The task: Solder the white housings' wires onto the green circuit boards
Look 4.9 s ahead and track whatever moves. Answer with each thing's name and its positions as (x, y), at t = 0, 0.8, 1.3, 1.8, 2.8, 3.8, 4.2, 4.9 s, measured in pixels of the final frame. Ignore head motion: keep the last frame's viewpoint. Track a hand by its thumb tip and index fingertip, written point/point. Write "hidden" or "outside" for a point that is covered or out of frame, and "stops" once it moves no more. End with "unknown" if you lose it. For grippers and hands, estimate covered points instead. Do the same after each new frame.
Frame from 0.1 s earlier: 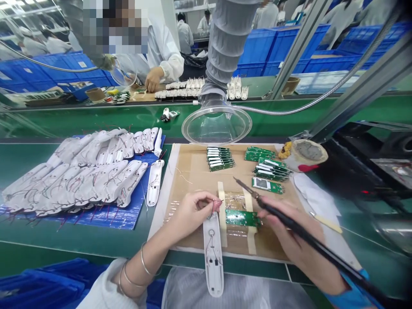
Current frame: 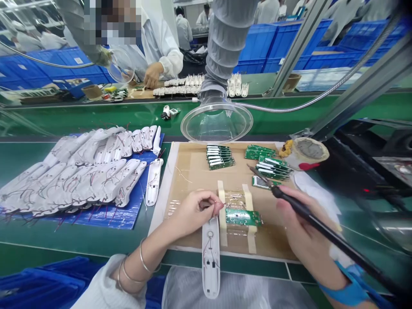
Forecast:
black soldering iron: (297, 208) (296, 227) (299, 224) (295, 225) (334, 199) (326, 214) (315, 213) (295, 219)
white housing with wires: (211, 255) (204, 251) (204, 251) (205, 250) (202, 264) (212, 265) (212, 231) (191, 193)
left hand: (222, 206)/(222, 211) (222, 212)/(221, 216) (222, 211)/(221, 217) (221, 211)/(221, 217) (230, 228)/(232, 228) (227, 225)/(232, 226) (230, 250)/(223, 260) (218, 212)/(222, 216)
right hand: (277, 205)/(276, 191) (268, 218)/(262, 215) (273, 216)/(266, 214) (268, 217)/(262, 214) (310, 188)/(318, 172) (300, 204)/(308, 187) (291, 205)/(295, 189) (278, 209)/(268, 210)

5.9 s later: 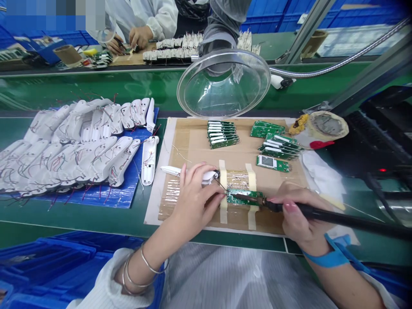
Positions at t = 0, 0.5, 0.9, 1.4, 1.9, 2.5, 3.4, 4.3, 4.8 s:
black soldering iron: (304, 211) (302, 207) (301, 209) (310, 205) (304, 204) (303, 205) (279, 183) (265, 225) (268, 228)
white housing with wires: (190, 174) (190, 175) (189, 175) (189, 174) (190, 174) (189, 172) (189, 173) (230, 219) (237, 223)
green circuit board: (245, 197) (245, 197) (245, 197) (245, 197) (245, 197) (245, 197) (240, 190) (256, 201) (256, 201)
left hand: (219, 192)/(222, 195) (219, 195)/(222, 198) (220, 194)/(222, 198) (217, 193)/(225, 194) (220, 191)/(223, 192) (220, 191)/(223, 192) (218, 190)/(222, 190) (227, 235)/(231, 211) (236, 235)/(233, 237)
right hand: (279, 201)/(271, 202) (274, 199)/(266, 199) (272, 200)/(266, 201) (292, 195)/(281, 197) (280, 196)/(270, 196) (289, 194)/(278, 195) (249, 191)/(256, 170) (238, 243)/(248, 198) (238, 242)/(248, 198)

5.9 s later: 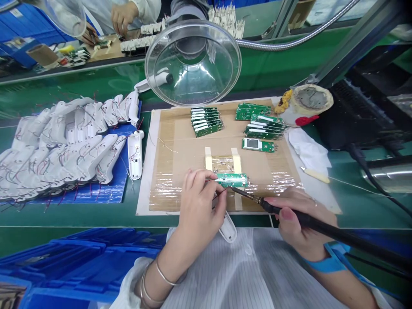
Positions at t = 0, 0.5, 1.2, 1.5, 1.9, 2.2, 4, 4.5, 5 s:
black soldering iron: (301, 219) (310, 195) (321, 165) (308, 186) (308, 203) (305, 206) hidden hidden (251, 187)
white housing with wires: (222, 220) (222, 220) (219, 220) (220, 221) (226, 217) (226, 218) (160, 184) (63, 43) (63, 43)
white housing with wires: (135, 154) (135, 154) (135, 154) (135, 154) (135, 154) (135, 154) hidden (122, 132) (198, 211)
green circuit board: (231, 179) (231, 179) (231, 179) (231, 179) (231, 179) (231, 179) (169, 160) hidden hidden
green circuit board: (259, 145) (259, 145) (259, 145) (259, 145) (259, 145) (259, 145) hidden hidden (225, 181)
left hand: (221, 190)/(222, 193) (221, 191)/(223, 193) (222, 199)/(226, 200) (224, 195)/(226, 198) (223, 189)/(226, 190) (223, 189)/(226, 192) (146, 146)/(160, 140) (130, 140)/(128, 144) (180, 176)/(183, 172)

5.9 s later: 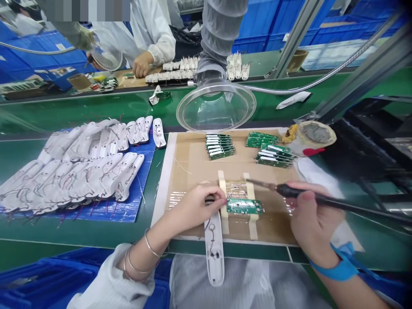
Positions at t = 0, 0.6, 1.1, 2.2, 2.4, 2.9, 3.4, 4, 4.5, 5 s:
black soldering iron: (312, 197) (297, 210) (290, 212) (330, 179) (314, 172) (306, 168) (289, 203) (268, 211) (311, 200) (295, 209)
white housing with wires: (214, 243) (212, 241) (209, 238) (212, 245) (212, 245) (212, 245) (209, 243) (207, 241) (205, 240) (201, 236)
green circuit board: (245, 206) (245, 206) (243, 206) (246, 203) (225, 164) (223, 158) stops
green circuit board: hidden hidden (272, 162) (272, 162) (276, 162) (273, 162) (249, 213) (242, 207) stops
left hand: (226, 201)/(227, 205) (225, 199)/(225, 205) (222, 194)/(221, 199) (239, 200)/(237, 196) (223, 168)/(223, 167) (217, 165)/(214, 162) (217, 194)/(218, 196) (216, 195)/(217, 194) (227, 199)/(223, 207) (225, 200)/(223, 206)
right hand: (297, 192)/(287, 186) (275, 204)/(266, 202) (270, 207)/(265, 192) (285, 185)/(299, 157) (291, 168)/(291, 148) (282, 168)/(284, 148) (260, 205)/(261, 182) (249, 212)/(240, 193) (292, 194)/(280, 188) (274, 203)/(265, 202)

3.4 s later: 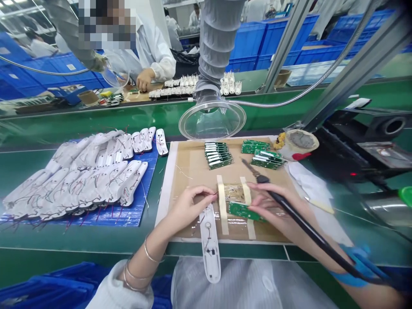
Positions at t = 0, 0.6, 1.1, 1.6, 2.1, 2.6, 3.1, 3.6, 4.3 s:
black soldering iron: (280, 200) (263, 209) (298, 197) (286, 205) (288, 205) (284, 206) (279, 201) (261, 213) (263, 216)
white housing with wires: (210, 240) (208, 239) (206, 239) (202, 235) (202, 235) (202, 234) (202, 234) (212, 239) (223, 255)
green circuit board: (245, 211) (239, 207) stops
left hand: (216, 196)/(217, 198) (215, 197)/(216, 196) (225, 200)/(222, 208) (224, 201)/(223, 207) (224, 201)/(222, 206) (225, 200)/(222, 205) (225, 199)/(223, 204) (210, 223)/(216, 225) (230, 227)/(234, 233)
right hand: (255, 203)/(255, 183) (246, 212)/(237, 194) (282, 192)/(272, 188) (267, 202)/(260, 201) (271, 200)/(263, 200) (265, 203)/(258, 200) (261, 201)/(257, 186) (246, 212)/(238, 193) (246, 212)/(239, 194)

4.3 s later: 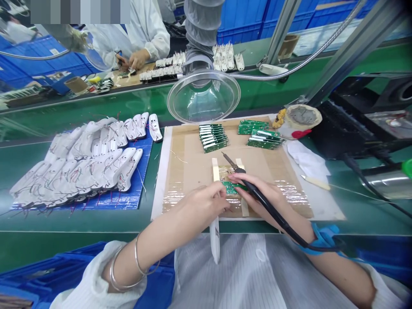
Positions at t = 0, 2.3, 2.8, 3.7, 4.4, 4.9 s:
black soldering iron: (256, 194) (337, 145) (322, 162) (274, 184) (271, 182) (280, 187)
white housing with wires: (215, 230) (187, 181) (185, 178) stops
left hand: (222, 205)/(227, 211) (200, 192)/(205, 189) (216, 183)/(217, 183) (215, 183)/(215, 185) stops
right hand: (240, 191)/(232, 174) (316, 143)/(328, 126) (323, 151)/(296, 155) (257, 178)/(251, 180) (252, 180)/(247, 180) (259, 187)/(254, 173)

